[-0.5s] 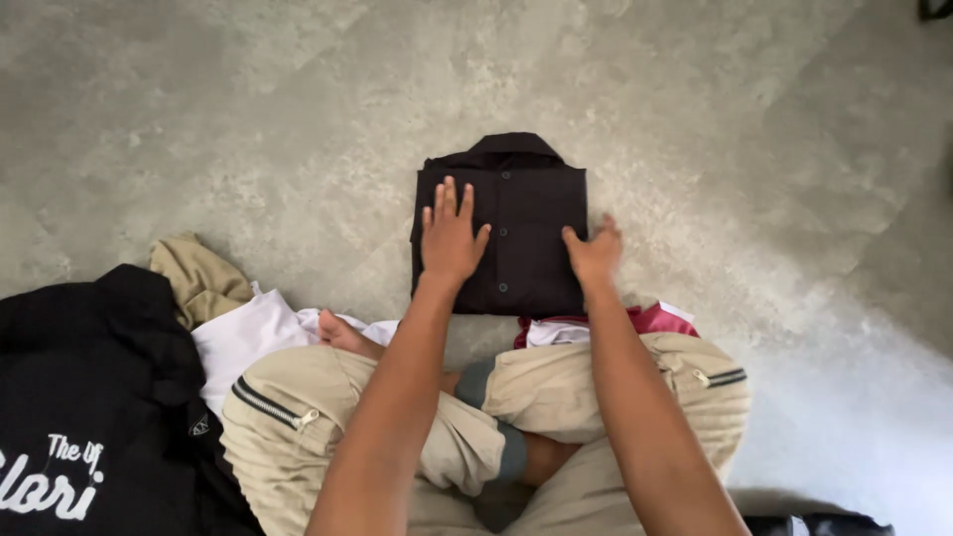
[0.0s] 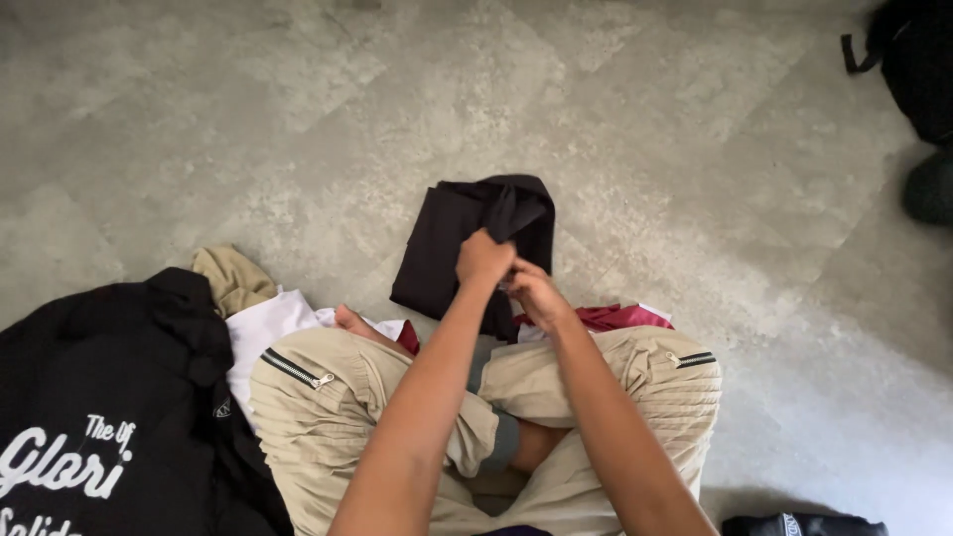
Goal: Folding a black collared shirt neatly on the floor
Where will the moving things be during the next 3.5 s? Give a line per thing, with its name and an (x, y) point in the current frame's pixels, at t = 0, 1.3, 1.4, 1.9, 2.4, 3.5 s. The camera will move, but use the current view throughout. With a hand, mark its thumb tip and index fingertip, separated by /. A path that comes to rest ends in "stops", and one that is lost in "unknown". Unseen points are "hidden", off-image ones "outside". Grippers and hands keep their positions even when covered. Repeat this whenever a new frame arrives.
left hand: (506, 246)/(500, 241) (417, 220)/(406, 224) (416, 220)/(405, 225) (392, 229)/(379, 222) (440, 252)/(398, 241) (441, 244)/(425, 260)
right hand: (507, 287)/(496, 257) (540, 225)/(558, 214) (534, 226)/(546, 222) (549, 228)/(557, 212) (542, 249)/(560, 235) (538, 245)/(551, 259)

